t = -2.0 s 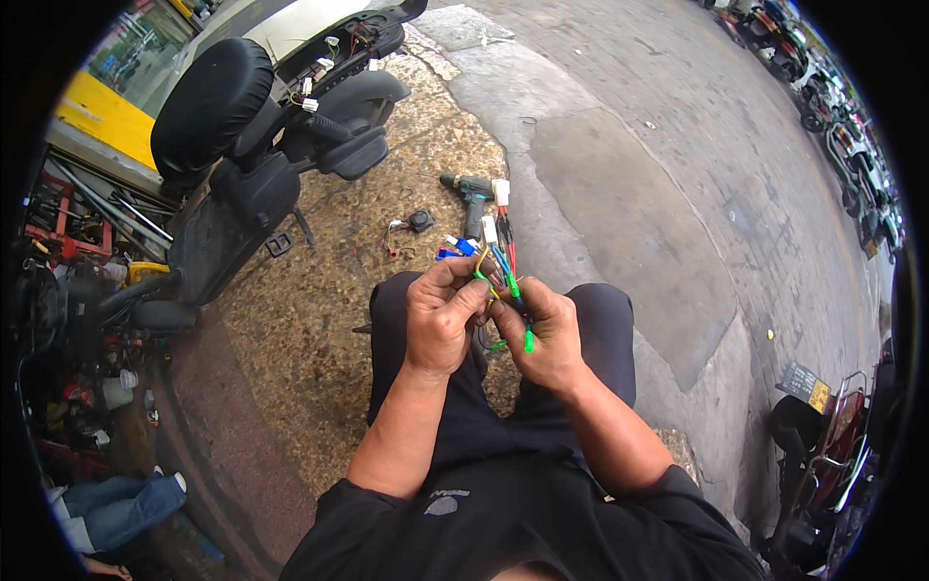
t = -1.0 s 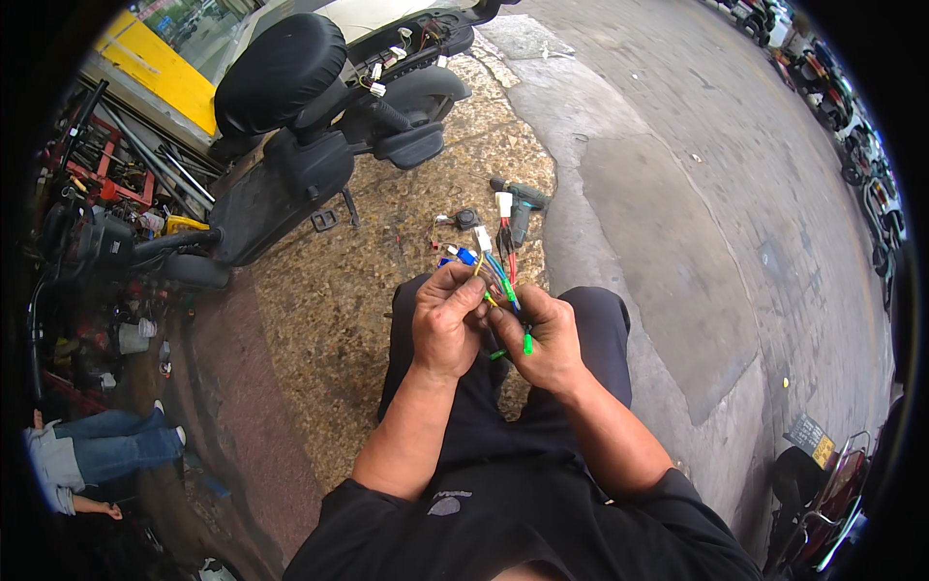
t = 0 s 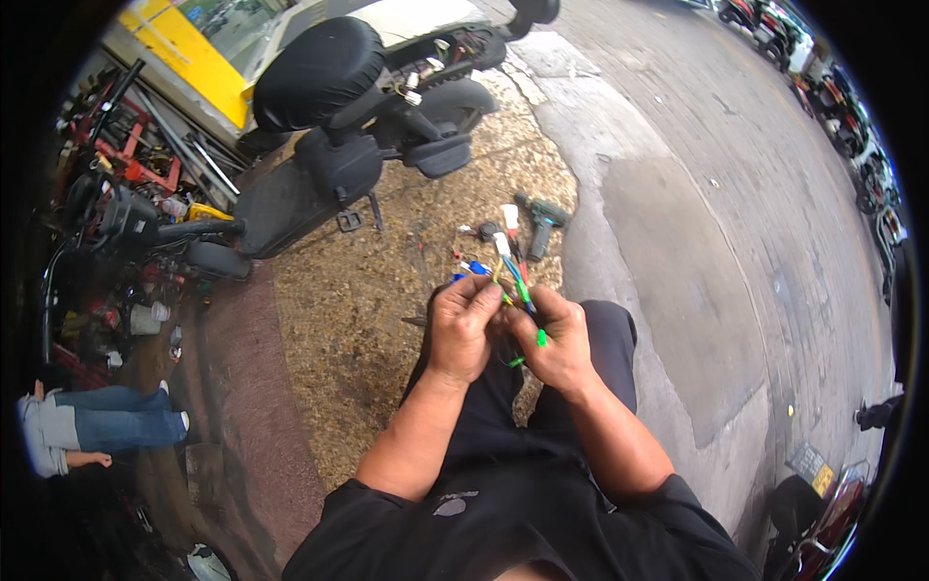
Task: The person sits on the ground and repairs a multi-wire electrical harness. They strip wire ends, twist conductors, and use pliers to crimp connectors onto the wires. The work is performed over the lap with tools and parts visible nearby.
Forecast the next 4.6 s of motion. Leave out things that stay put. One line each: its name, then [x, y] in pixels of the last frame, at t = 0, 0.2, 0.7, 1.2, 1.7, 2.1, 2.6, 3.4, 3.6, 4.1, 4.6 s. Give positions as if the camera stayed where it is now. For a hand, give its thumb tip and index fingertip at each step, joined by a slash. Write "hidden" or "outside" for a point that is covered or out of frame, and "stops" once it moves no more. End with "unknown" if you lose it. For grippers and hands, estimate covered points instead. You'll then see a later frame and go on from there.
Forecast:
multicolored wiring harness with connectors: [508, 283] [518, 274] [515, 266] [490, 271] [484, 282] [502, 289] [512, 296] [491, 291] [493, 290] [487, 292] [484, 296]
left hand: [497, 288]/[507, 288] [507, 280]/[516, 287] [511, 275]/[519, 281] [496, 283]/[495, 287] [477, 303]/[480, 291] [489, 305]/[498, 299] [493, 291]/[505, 290] [468, 289]/[482, 283] [468, 290]/[483, 276] [468, 294]/[473, 297] [451, 296]/[455, 292]
right hand: [515, 316]/[515, 303] [517, 309]/[517, 303] [517, 301]/[515, 301] [496, 305]/[494, 304] [491, 319]/[493, 316] [498, 332]/[503, 319] [508, 364]/[516, 313] [491, 301]/[498, 295] [499, 297]/[504, 294] [490, 296]/[494, 294] [493, 298]/[497, 299]

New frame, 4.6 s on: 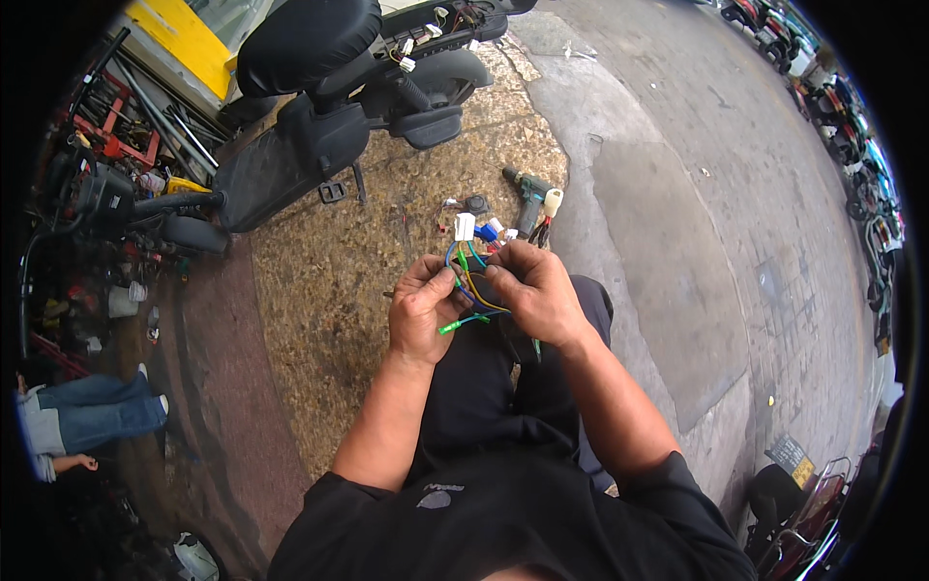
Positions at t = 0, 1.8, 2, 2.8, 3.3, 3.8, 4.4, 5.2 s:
multicolored wiring harness with connectors: [479, 270] [478, 273] [480, 272] [485, 266] [490, 263] [490, 269] [488, 263] [497, 279]
left hand: [444, 270]/[448, 266] [458, 246]/[459, 233] [455, 247]/[452, 239] [457, 252]/[454, 241] [470, 254]/[462, 238] [469, 251]/[460, 242] [471, 253]/[463, 240] [469, 270]/[473, 258]
right hand: [489, 273]/[492, 275] [482, 276]/[486, 281] [485, 276]/[485, 286] [487, 270]/[490, 294] [491, 284]/[494, 276] [492, 287]/[499, 275] [504, 287]/[509, 268] [504, 284]/[509, 289]

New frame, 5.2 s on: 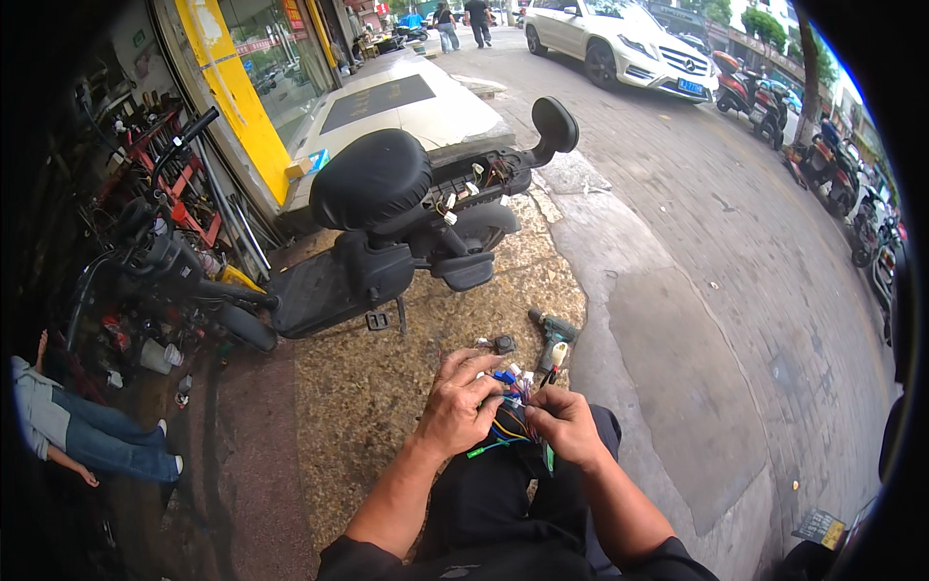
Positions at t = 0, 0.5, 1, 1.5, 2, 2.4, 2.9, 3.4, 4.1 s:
left hand: [495, 399]/[499, 390] [496, 399]/[500, 393] [489, 401]/[489, 396] [489, 403]/[490, 397] [479, 398]/[480, 394] [473, 393]/[473, 389] [457, 390]/[449, 378] [479, 426]/[479, 429] [481, 441]/[478, 444]
right hand: [523, 411]/[527, 415] [514, 403]/[517, 405] [529, 407]/[534, 415] [507, 406]/[508, 398] [528, 413]/[530, 410] [503, 458]/[501, 440] [499, 438]/[503, 430] [498, 438]/[501, 434] [497, 447]/[499, 443]

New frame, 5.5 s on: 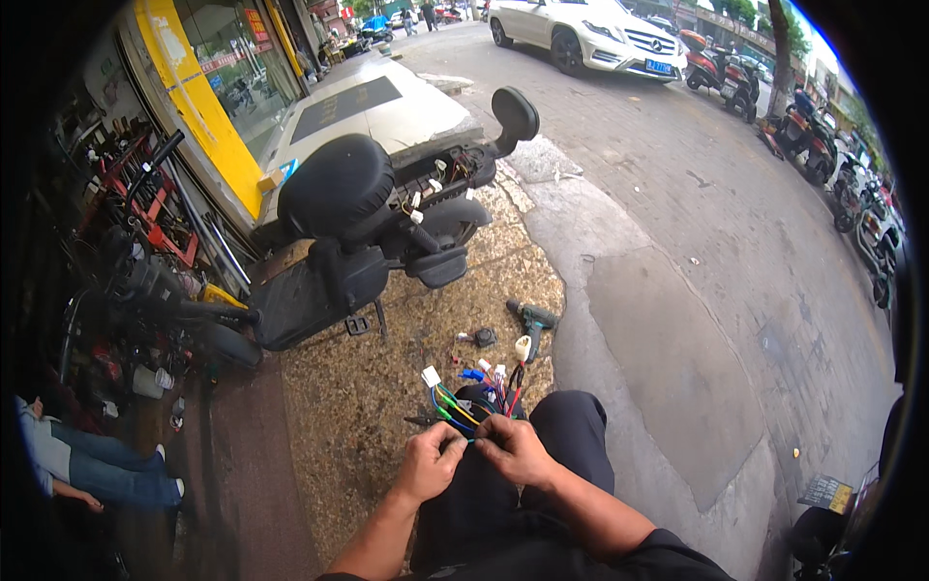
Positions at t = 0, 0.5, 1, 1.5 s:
left hand: [464, 440]/[459, 443] [480, 431]/[481, 422] [491, 426]/[493, 418] [500, 435]/[504, 439]
right hand: [479, 442]/[481, 439] [489, 430]/[492, 429] [499, 426]/[501, 415] [491, 422]/[497, 425]

